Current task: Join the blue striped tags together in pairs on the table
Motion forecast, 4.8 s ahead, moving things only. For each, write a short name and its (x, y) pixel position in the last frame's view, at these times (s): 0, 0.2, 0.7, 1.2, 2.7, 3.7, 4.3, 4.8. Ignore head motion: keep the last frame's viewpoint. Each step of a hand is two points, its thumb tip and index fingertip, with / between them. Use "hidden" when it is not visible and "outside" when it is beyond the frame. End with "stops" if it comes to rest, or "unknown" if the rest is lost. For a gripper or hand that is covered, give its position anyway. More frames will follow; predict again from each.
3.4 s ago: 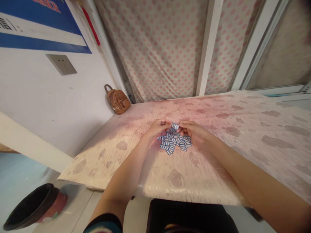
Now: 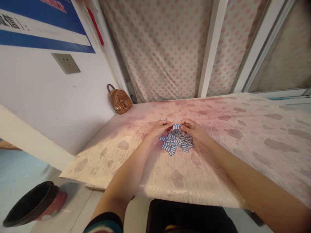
left hand: (176, 123)/(173, 127) (176, 123)/(174, 126) (177, 126)/(173, 124) (177, 126)/(174, 127) (177, 124)/(174, 126) (174, 125)/(174, 125) (174, 125)/(176, 125) (169, 129)/(168, 128)
right hand: (179, 128)/(180, 127) (179, 128)/(180, 126) (179, 128)/(178, 124) (179, 128)/(179, 125) (179, 127)/(183, 129) (180, 128)/(181, 127) (182, 127)/(183, 126) (186, 122)/(187, 122)

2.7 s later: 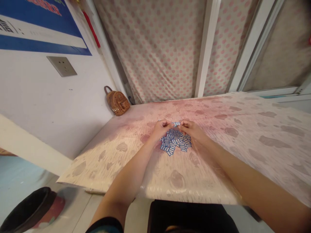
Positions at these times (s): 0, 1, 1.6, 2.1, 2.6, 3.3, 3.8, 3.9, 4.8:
small stack of blue striped tags: (176, 124) (175, 124) (176, 125) (169, 127) (171, 126) (173, 125) (176, 126) (176, 127) (184, 120)
left hand: (175, 124)/(172, 127) (172, 125)/(172, 125) (172, 126)/(174, 125) (167, 129)/(166, 128) (169, 128)/(168, 128) (171, 125)/(171, 122) (176, 125)/(176, 125) (176, 124)/(177, 125) (176, 134)/(176, 133)
right hand: (177, 127)/(181, 129) (178, 128)/(179, 127) (180, 126)/(181, 126) (184, 122)/(184, 122) (185, 122)/(185, 123) (180, 126)/(178, 123) (179, 127)/(179, 128) (179, 127)/(179, 128) (187, 120)/(189, 121)

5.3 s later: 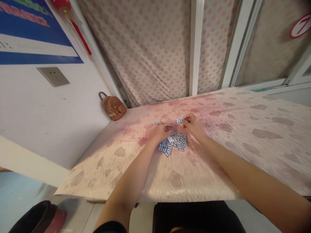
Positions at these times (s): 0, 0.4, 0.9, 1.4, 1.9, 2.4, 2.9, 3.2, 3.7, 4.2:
small stack of blue striped tags: (180, 121) (180, 120) (178, 120) (174, 121) (174, 122) (174, 122) (173, 123) (173, 122) (164, 121) (165, 121)
left hand: (172, 131)/(172, 128) (176, 133)/(174, 131) (169, 124)/(169, 124) (168, 121)/(168, 122) (172, 121)/(171, 122) (173, 122)/(173, 122) (172, 121)/(172, 122) (171, 121)/(171, 123) (162, 119)/(162, 121) (163, 121)/(163, 121)
right hand: (182, 120)/(184, 119) (182, 120)/(184, 118) (181, 120)/(184, 120) (178, 121)/(180, 122) (178, 121)/(180, 123) (177, 121)/(180, 123) (177, 121)/(178, 123) (177, 121)/(178, 124) (177, 138)/(177, 135) (179, 134)/(178, 135)

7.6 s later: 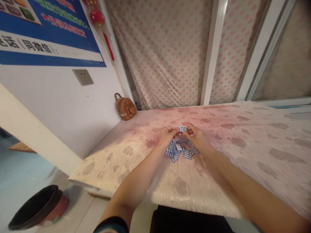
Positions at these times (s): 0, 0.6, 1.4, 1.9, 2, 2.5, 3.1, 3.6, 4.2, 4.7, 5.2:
blue striped tag: hidden hidden (175, 139) (175, 140) (175, 140) (175, 141) (175, 140) hidden hidden hidden (181, 131)
left hand: (179, 129)/(179, 130) (178, 131)/(178, 132) (175, 142)/(172, 139) (178, 133)/(179, 132) (179, 133)/(181, 132) (174, 133)/(176, 131) (175, 143)/(171, 141) (178, 132)/(178, 132) (181, 133)/(182, 133) stops
right hand: (184, 133)/(181, 126) (186, 131)/(187, 132) (188, 128)/(190, 130) (185, 131)/(189, 132) (185, 131)/(189, 132) (188, 127)/(191, 130) (188, 127)/(191, 130) (185, 131)/(190, 132) stops

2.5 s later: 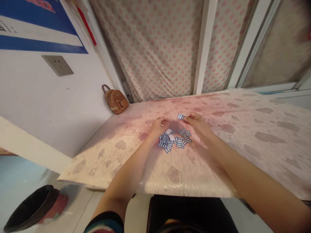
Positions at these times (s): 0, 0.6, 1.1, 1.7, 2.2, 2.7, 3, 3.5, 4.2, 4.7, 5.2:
small stack of blue striped tags: (181, 116) (181, 117) (178, 120) (178, 120) (179, 119) (179, 120) (178, 120) (177, 120) (177, 121) stops
blue striped tag: (169, 131) (169, 131) hidden hidden hidden (174, 121) hidden hidden hidden hidden hidden
left hand: (168, 124)/(169, 122) (169, 134)/(165, 132) (171, 122)/(172, 122) (175, 123)/(175, 123) (175, 124)/(176, 123) (176, 123)/(175, 122) (174, 120)/(174, 123) (174, 121)/(175, 122) (176, 122)/(176, 124) (173, 120)/(173, 122) (174, 123)/(172, 124)
right hand: (181, 117)/(184, 119) (181, 116)/(185, 119) (178, 121)/(183, 122) (180, 122)/(183, 121) (179, 121)/(184, 121) (179, 120)/(184, 121) (180, 119)/(183, 121) (181, 120)/(181, 122) (180, 122)/(180, 123) (178, 123)/(173, 118) (179, 122)/(180, 124)

